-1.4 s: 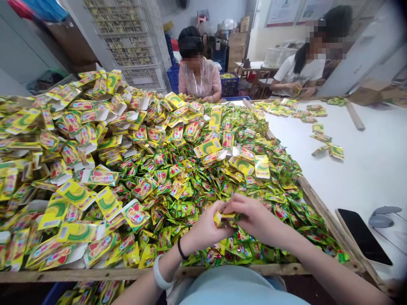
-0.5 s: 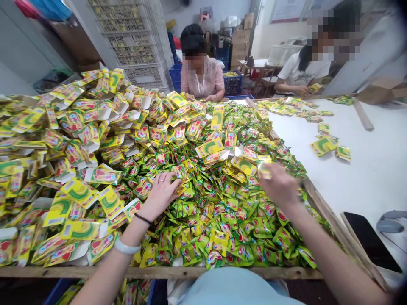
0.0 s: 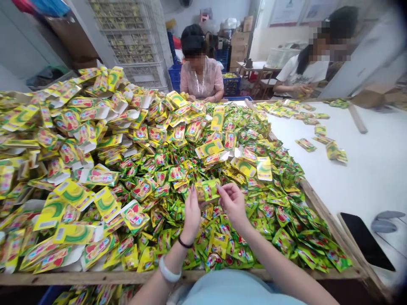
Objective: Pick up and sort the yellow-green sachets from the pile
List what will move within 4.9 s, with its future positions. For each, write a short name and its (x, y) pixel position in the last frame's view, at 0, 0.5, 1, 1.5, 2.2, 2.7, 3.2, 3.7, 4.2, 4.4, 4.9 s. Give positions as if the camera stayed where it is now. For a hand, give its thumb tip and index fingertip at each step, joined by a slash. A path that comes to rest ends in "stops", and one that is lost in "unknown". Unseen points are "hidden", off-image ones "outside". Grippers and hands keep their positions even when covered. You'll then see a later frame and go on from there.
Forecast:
yellow carton: (216, 158) (221, 156) (217, 171) (225, 192) (235, 224) (341, 150) (314, 166) stops
yellow-green sachets: (207, 191) (252, 206) (261, 200) (265, 194) (241, 227) hidden hidden hidden hidden hidden hidden
yellow-green sachets: hidden hidden hidden hidden hidden hidden hidden hidden (242, 224) (236, 217) (230, 230)
left hand: (197, 189)/(201, 185) (227, 168)/(223, 151) (219, 175)/(220, 166) (231, 203)/(236, 193) (249, 252)/(253, 218) (190, 184)/(191, 169) (193, 183)/(195, 189) (220, 210)/(228, 210) (221, 232)/(216, 230) (222, 233)/(224, 223) (210, 204)/(209, 198)
right hand: (223, 188)/(222, 192) (254, 207)/(252, 207) (260, 205)/(259, 203) (258, 203)/(256, 195) (253, 226)/(247, 229) (329, 157)/(343, 147) (226, 190)/(226, 189) (260, 192)/(258, 193) (251, 222)/(249, 223) (246, 214)/(245, 216) (237, 229)/(236, 235)

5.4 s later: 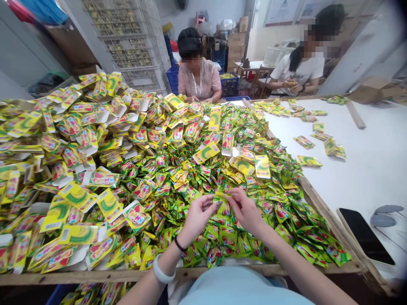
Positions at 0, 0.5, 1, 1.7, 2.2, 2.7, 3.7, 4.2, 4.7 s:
yellow carton: (206, 153) (211, 149) (218, 191) (216, 223) (223, 235) (308, 163) (315, 159) stops
yellow-green sachets: (221, 197) (260, 197) (228, 200) (225, 209) hidden hidden hidden hidden hidden
yellow-green sachets: hidden hidden hidden hidden hidden hidden (224, 192) (222, 195) (262, 197)
left hand: (220, 204)/(219, 198) (212, 162)/(211, 144) (205, 198)/(208, 182) (232, 239)/(230, 223) (240, 264)/(240, 231) (203, 207)/(205, 203) (223, 202)/(210, 181) (222, 198)/(211, 183) (228, 160)/(225, 151)
right hand: (228, 201)/(227, 194) (257, 200)/(256, 197) (229, 203)/(222, 198) (234, 210)/(230, 206) (238, 239)/(231, 241) (272, 183)/(275, 177) (230, 194)/(234, 201) (228, 200)/(234, 198) (258, 198)/(255, 197)

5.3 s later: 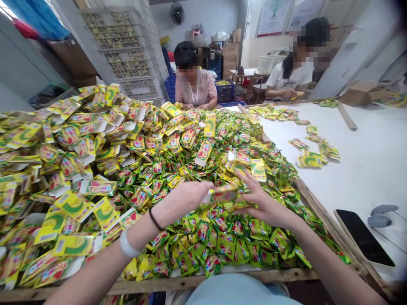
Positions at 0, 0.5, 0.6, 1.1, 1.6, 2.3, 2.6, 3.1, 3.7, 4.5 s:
yellow carton: (223, 195) (211, 208) (215, 213) (224, 238) (235, 238) (314, 158) stops
yellow carton: (242, 158) (242, 158) (242, 158) (242, 158) (242, 158) (242, 158) (242, 158) (242, 158) (244, 159) (212, 213)
yellow-green sachets: (242, 202) (244, 204) (249, 200) (232, 233) hidden hidden hidden hidden hidden hidden
yellow-green sachets: hidden hidden hidden hidden hidden (224, 214) (227, 213) (219, 203) (267, 197) (252, 194)
left hand: (203, 190)/(210, 186) (224, 212)/(228, 206) (229, 218)/(228, 213) (237, 257)/(240, 240) (241, 257)/(238, 216) (207, 221)/(211, 204) (207, 208)/(210, 207) (221, 212)/(221, 205) (240, 165)/(244, 148) (226, 215)/(227, 211)
right hand: (242, 209)/(236, 205) (239, 212)/(235, 210) (244, 204)/(242, 200) (240, 237)/(230, 234) (250, 235)/(245, 239) (228, 225)/(226, 217) (234, 218)/(235, 221) (228, 210)/(229, 204) (267, 200)/(269, 203) (242, 199)/(242, 195)

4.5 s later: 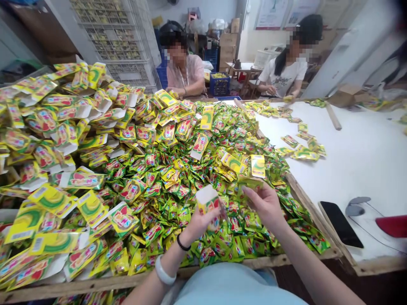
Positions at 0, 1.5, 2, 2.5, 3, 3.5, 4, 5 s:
yellow carton: (209, 206) (307, 155) (307, 155) (307, 155) (307, 155) (307, 155) (307, 155) hidden
yellow carton: (233, 163) (233, 163) (233, 163) (233, 163) (237, 161) (216, 196) (216, 218) (226, 240)
yellow-green sachets: hidden hidden (220, 195) (233, 205) (265, 196) (232, 208) (223, 198) hidden
left hand: (223, 208)/(224, 204) (211, 198)/(211, 193) (211, 194)/(214, 196) (236, 219)/(234, 206) (233, 159)/(241, 155) (212, 191)/(217, 183) (226, 233)/(227, 226) (240, 272)/(241, 227)
right hand: (240, 192)/(240, 187) (226, 203)/(223, 197) (235, 210)/(233, 210) (239, 215)/(232, 200) (264, 196)/(259, 191) (233, 213)/(223, 208) (232, 200)/(226, 194) (238, 248)/(233, 254)

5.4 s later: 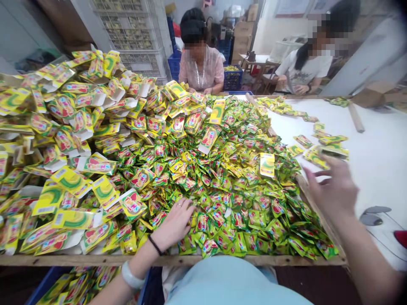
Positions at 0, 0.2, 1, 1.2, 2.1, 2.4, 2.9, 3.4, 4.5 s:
yellow carton: (267, 164) (267, 164) (267, 164) (267, 164) (267, 164) (267, 164) (272, 163) (223, 201) (233, 215)
yellow-green sachets: hidden hidden (223, 197) (251, 192) (231, 194) (261, 189) (302, 203) (242, 212) hidden
left hand: (193, 221)/(203, 209) (193, 219)/(197, 209) (211, 192)/(212, 196) (209, 206)/(218, 197) (226, 194)/(229, 185) (259, 189)/(264, 182) (272, 165)/(280, 160) (233, 201)/(236, 196) (241, 237)/(244, 209)
right hand: (298, 175)/(306, 163) (216, 221)/(218, 206) (235, 197)/(239, 198) (255, 192)/(258, 193) (239, 197)/(242, 196) (262, 196)/(262, 189) (298, 203)/(293, 195) (243, 220)/(237, 212) (247, 223)/(237, 221)

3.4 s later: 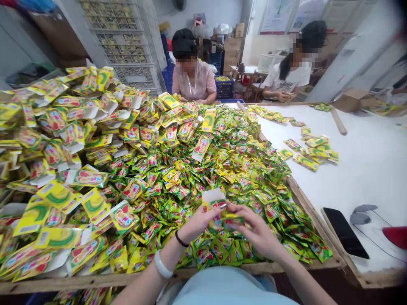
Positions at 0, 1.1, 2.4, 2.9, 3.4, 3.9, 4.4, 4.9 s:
yellow carton: (215, 208) (224, 223) (307, 161) stops
yellow-green sachets: hidden hidden hidden hidden hidden (210, 206) (211, 203) (223, 190)
left hand: (224, 208)/(228, 203) (233, 245)/(236, 215) (218, 235)/(204, 206) (218, 244)/(214, 223) (201, 231)/(200, 217) (200, 200)/(199, 186) (205, 202)/(201, 190) (216, 194)/(216, 183)
right hand: (234, 227)/(228, 219) (237, 229)/(228, 229) (245, 166)/(241, 163) (202, 197)/(205, 179) (251, 172)/(249, 167) (222, 201)/(223, 204) (217, 202)/(219, 194) (228, 194)/(228, 191)

